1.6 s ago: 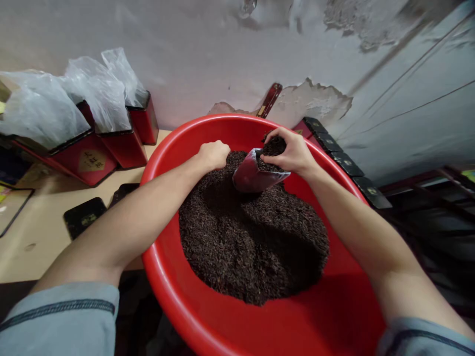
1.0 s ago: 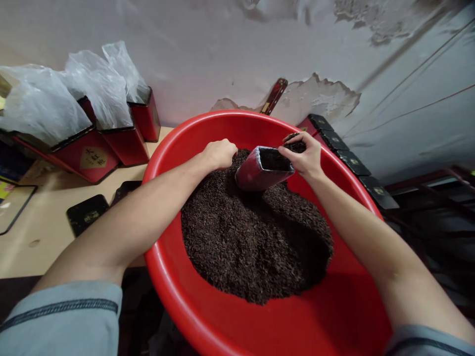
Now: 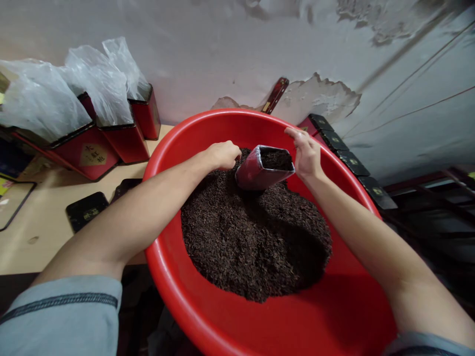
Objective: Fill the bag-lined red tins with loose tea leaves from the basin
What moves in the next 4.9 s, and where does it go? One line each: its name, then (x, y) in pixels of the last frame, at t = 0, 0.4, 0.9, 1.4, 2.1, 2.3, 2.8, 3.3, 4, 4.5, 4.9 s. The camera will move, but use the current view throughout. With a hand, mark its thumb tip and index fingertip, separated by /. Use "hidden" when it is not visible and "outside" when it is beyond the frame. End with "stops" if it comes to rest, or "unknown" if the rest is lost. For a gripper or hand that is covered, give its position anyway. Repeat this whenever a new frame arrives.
left hand: (232, 161)/(238, 161) (235, 161)/(242, 161) (233, 170)/(239, 170) (257, 156)/(255, 132) (261, 169)/(265, 127) (258, 171)/(263, 138) (252, 173)/(262, 150) (250, 172)/(262, 149) (246, 158)/(250, 138) (244, 154)/(250, 136) (242, 153)/(248, 138)
right hand: (294, 134)/(283, 132) (258, 270)/(224, 224) (248, 255)/(223, 230) (241, 237)/(225, 222) (278, 141)/(289, 122) (274, 137)/(285, 123) (281, 130)/(281, 132) (314, 116)/(277, 132) (267, 166)/(265, 161) (270, 167)/(265, 167) (267, 164)/(260, 161)

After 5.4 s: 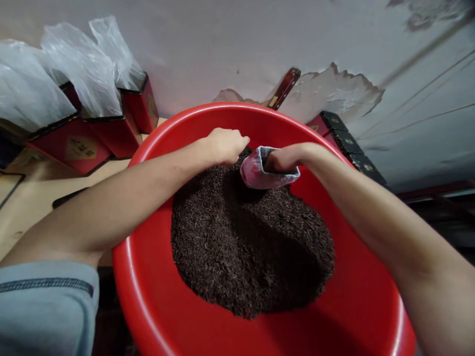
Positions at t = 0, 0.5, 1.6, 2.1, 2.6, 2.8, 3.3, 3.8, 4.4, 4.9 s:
left hand: (235, 158)/(244, 146) (232, 158)/(241, 151) (231, 156)/(239, 152) (232, 159)/(250, 141) (231, 170)/(240, 152) (236, 194)/(237, 165) (262, 185)/(272, 152) (261, 173)/(261, 171) (256, 174)/(260, 176) (256, 174)/(260, 176)

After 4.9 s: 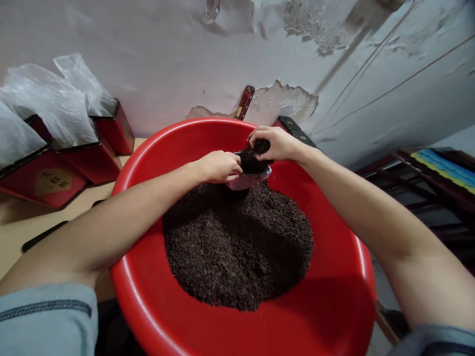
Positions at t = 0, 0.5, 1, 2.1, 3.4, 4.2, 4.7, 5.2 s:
right hand: (256, 156)/(250, 149) (265, 166)/(268, 162) (261, 212)/(276, 196) (256, 213)/(257, 204) (261, 136)/(264, 137) (277, 158)/(272, 168) (243, 196)/(244, 188) (241, 233)/(229, 206)

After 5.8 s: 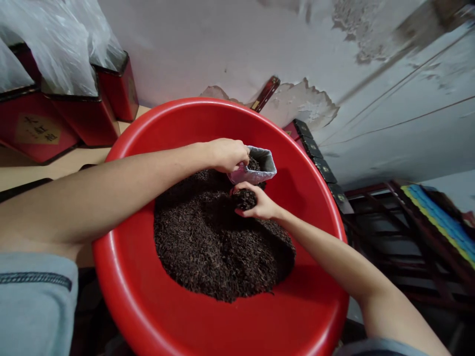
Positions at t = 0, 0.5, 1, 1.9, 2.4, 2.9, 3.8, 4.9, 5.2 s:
right hand: (237, 212)/(234, 193) (274, 146)/(284, 132) (271, 148)/(274, 142) (240, 251)/(225, 224) (260, 195)/(253, 186) (248, 158)/(243, 141) (263, 135)/(257, 132) (271, 167)/(276, 141) (259, 173)/(263, 141)

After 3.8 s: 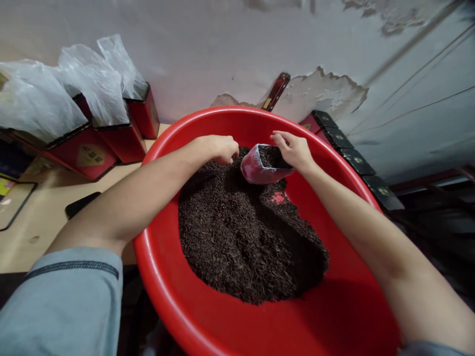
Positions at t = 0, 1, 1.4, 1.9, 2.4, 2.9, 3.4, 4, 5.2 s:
left hand: (229, 163)/(237, 161) (261, 186)/(247, 147) (269, 171)/(280, 135) (266, 169)/(269, 130) (283, 175)/(293, 147) (262, 215)/(271, 204) (258, 204)/(254, 199) (300, 137)/(293, 138) (290, 163)/(283, 137)
right hand: (276, 134)/(270, 132) (289, 165)/(292, 137) (277, 172)/(277, 139) (286, 162)/(295, 130) unknown

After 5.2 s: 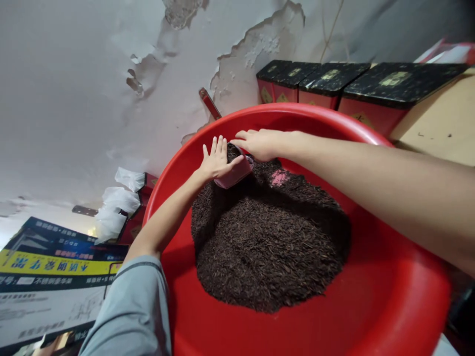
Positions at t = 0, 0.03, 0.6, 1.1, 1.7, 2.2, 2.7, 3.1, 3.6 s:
left hand: (243, 156)/(229, 139) (242, 156)/(228, 140) (193, 146)/(194, 138) (218, 214)/(218, 203) (212, 163)/(215, 157) (221, 150)/(229, 145) (202, 161)/(203, 156) (207, 195)/(209, 191) (205, 160)/(211, 155)
right hand: (247, 156)/(230, 147) (248, 157)/(230, 148) (243, 162)/(215, 155) (241, 150)/(221, 144) (251, 140)/(243, 142) (253, 141)/(245, 144) (252, 141)/(245, 144) (250, 143)/(244, 141) (240, 156)/(240, 165)

